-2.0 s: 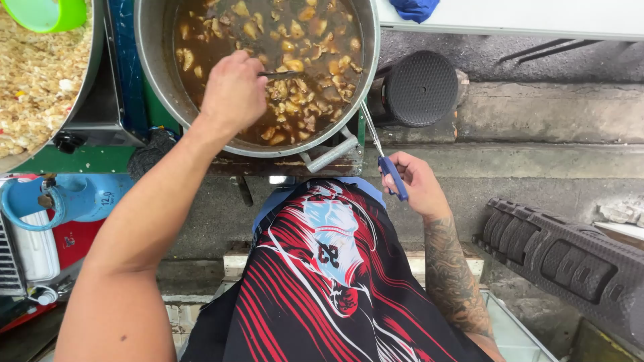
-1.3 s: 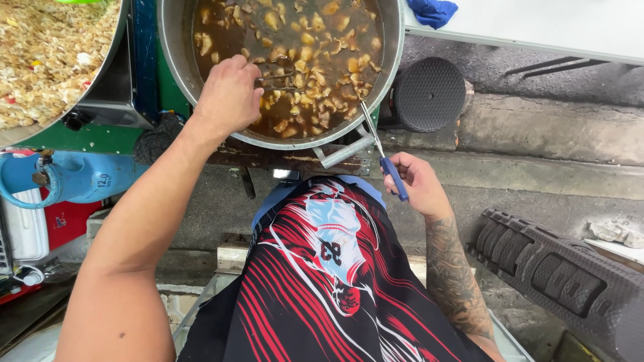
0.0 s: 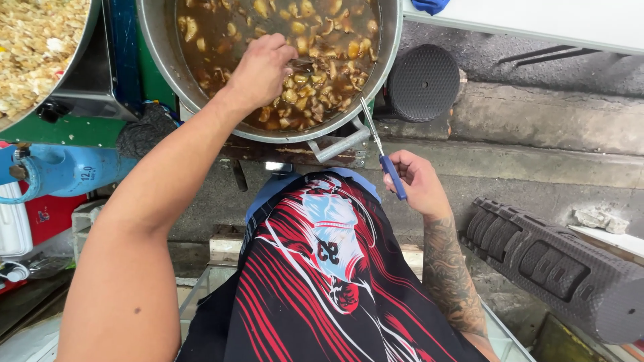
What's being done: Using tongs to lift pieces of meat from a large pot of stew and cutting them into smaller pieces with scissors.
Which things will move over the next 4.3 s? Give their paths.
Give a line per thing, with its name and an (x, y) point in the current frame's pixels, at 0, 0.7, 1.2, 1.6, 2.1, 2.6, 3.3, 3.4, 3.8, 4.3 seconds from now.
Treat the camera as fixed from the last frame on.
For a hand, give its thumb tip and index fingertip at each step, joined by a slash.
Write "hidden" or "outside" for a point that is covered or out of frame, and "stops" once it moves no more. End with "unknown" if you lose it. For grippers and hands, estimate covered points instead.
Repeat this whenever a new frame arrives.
metal tongs: (299, 64) (313, 71) (324, 82) (318, 79) (294, 62) (319, 76) (235, 91) (238, 97) (248, 97) (223, 86)
blue-handled scissors: (383, 154) (391, 153) (391, 152) (392, 152) (394, 149) (395, 148) (384, 133) (378, 133) (357, 135) (359, 144)
long curved piece of meat: hidden hidden hidden (345, 85) (338, 85) (344, 86) (278, 71) (277, 75) (280, 91) (260, 88)
left hand: (288, 70)/(295, 58) (305, 79)/(313, 62) (314, 84)/(325, 76) (305, 84)/(315, 70) (282, 56)/(279, 49) (291, 69)/(308, 68) (218, 96)/(218, 94) (220, 101)/(221, 102) (236, 100)/(228, 95) (206, 89)/(208, 93)
right hand: (382, 175)/(381, 169) (389, 174)/(390, 169) (391, 176)/(391, 169) (390, 177)/(391, 168) (395, 175)/(394, 166) (395, 174)/(395, 165) (392, 158)/(388, 149) (389, 156)/(383, 147) (368, 159)/(364, 150) (365, 169)/(362, 160)

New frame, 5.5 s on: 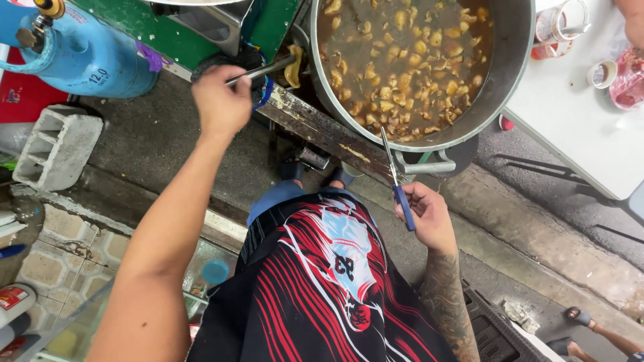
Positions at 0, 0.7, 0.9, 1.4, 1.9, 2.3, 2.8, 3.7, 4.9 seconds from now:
metal tongs: (260, 70) (333, 28) (373, 30) (361, 48) (401, 96) (424, 93) (440, 86) hidden (450, 82)
blue-handled scissors: (396, 183) (416, 195) (425, 194) (457, 196) (465, 194) (469, 193) (470, 194) (475, 197) (478, 194)
left hand: (246, 78)/(246, 75) (312, 36)/(306, 46) (351, 42)/(353, 31) (358, 95)/(362, 92) (402, 98)/(404, 98) (423, 87)/(429, 90) (431, 70)/(437, 67) (411, 92)/(415, 97) (441, 71)/(423, 78)
right hand: (394, 206)/(395, 198) (409, 218)/(413, 208) (420, 217)/(423, 206) (452, 220)/(454, 208) (460, 216)/(462, 205) (464, 215)/(465, 205) (464, 217)/(467, 207) (470, 219)/(471, 209) (472, 217)/(474, 207)

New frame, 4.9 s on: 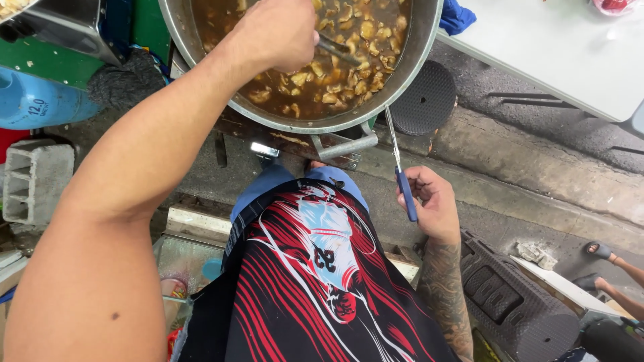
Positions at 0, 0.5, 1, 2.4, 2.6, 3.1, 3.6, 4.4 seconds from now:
metal tongs: (332, 47) (336, 59) (372, 61) (316, 93) (324, 104) (286, 57) (239, 39) (127, 59)
blue-handled scissors: (399, 168) (402, 170) (403, 171) (389, 169) (390, 171) (388, 169) (381, 164) (344, 163)
small yellowish piece of meat: hidden hidden hidden hidden hidden (318, 68) (291, 36) hidden
left hand: (316, 37)/(299, 50) (311, 53)/(307, 48) (344, 60)/(350, 55) (284, 92)/(290, 87) (300, 100)/(304, 100) (265, 54)/(257, 53) (201, 37)/(199, 43) (117, 81)/(106, 74)
right hand: (396, 195)/(398, 183) (399, 197)/(400, 184) (400, 198)/(402, 186) (388, 196)/(388, 184) (388, 198)/(388, 185) (386, 195)/(387, 184) (381, 190)/(380, 178) (346, 190)/(344, 174)

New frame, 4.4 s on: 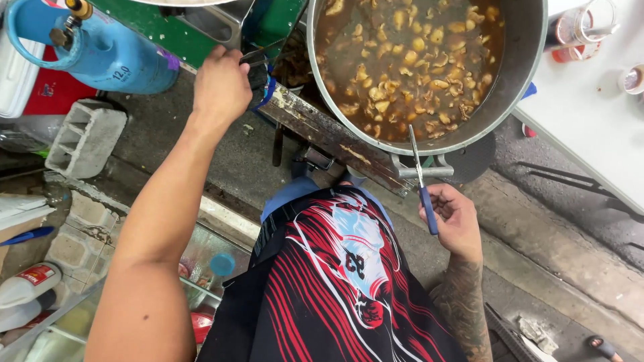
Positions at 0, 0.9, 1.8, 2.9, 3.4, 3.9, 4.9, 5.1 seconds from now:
metal tongs: (260, 53) hidden (433, 3) (460, 78) (447, 79) (435, 79) (390, 104) (389, 89)
blue-handled scissors: (423, 185) (449, 204) (489, 199) (444, 216) (432, 221) (432, 226) (430, 220) (428, 219)
left hand: (246, 69)/(237, 61) (358, 1)/(362, 3) (400, 7)/(402, 9) (455, 74)/(457, 70) unknown
right hand: (419, 210)/(420, 196) (445, 229)/(446, 216) (484, 223)/(488, 210) (431, 236)/(437, 226) (417, 237)/(423, 231) (419, 246)/(427, 236) (418, 240)/(424, 231) (416, 240)/(425, 229)

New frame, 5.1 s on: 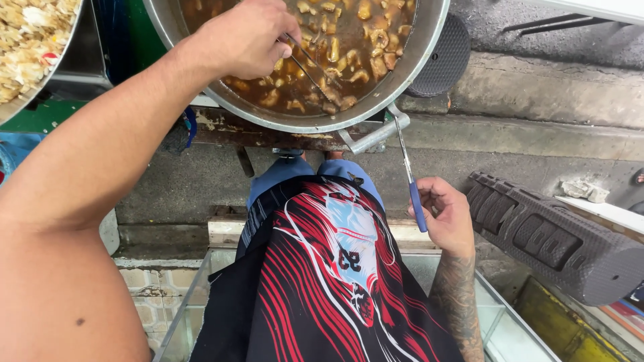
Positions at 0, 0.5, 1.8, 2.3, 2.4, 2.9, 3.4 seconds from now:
metal tongs: (305, 64) (335, 85) (348, 82) (331, 59) (316, 47) (280, 30) (237, 26)
blue-handled scissors: (412, 180) (414, 179) (418, 174) (424, 172) (423, 171) (421, 169) (419, 161)
small brown scrap of meat: hidden hidden hidden (361, 71) (351, 63) (330, 44) (300, 30)
left hand: (290, 50)/(295, 40) (293, 79)/(312, 79) (314, 77)/(323, 81) (314, 54)/(309, 50) (300, 39)/(293, 36) (253, 18)/(249, 21) (203, 18)/(202, 20)
right hand: (409, 207)/(412, 192) (411, 205)/(414, 190) (415, 201)/(418, 187) (421, 199)/(423, 186) (419, 197)/(423, 184) (419, 195)/(421, 181) (418, 188)/(420, 174)

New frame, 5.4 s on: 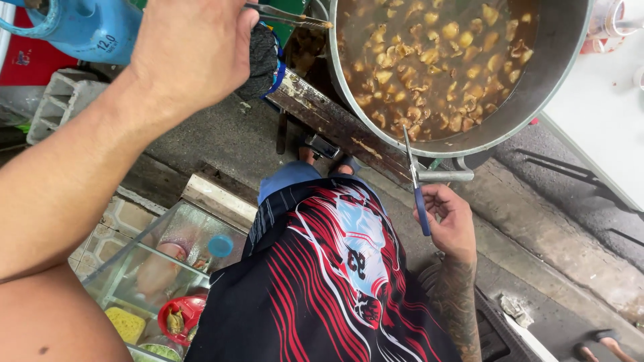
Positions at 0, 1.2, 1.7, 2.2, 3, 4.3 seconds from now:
metal tongs: (282, 16) hidden hidden (454, 106) (435, 117) (404, 73)
blue-handled scissors: (417, 185) (459, 223) (472, 221) (475, 224) (473, 219) (469, 200)
left hand: (250, 16)/(246, 8) (377, 11)/(380, 15) (402, 107)/(419, 104) (449, 96)/(456, 93) (421, 114)/(416, 105) (391, 62)/(385, 63)
right hand: (415, 211)/(417, 193) (447, 245)/(453, 234) (461, 242)/(467, 232) (463, 244)/(470, 234) (463, 239)/(467, 230) (461, 223)/(464, 211)

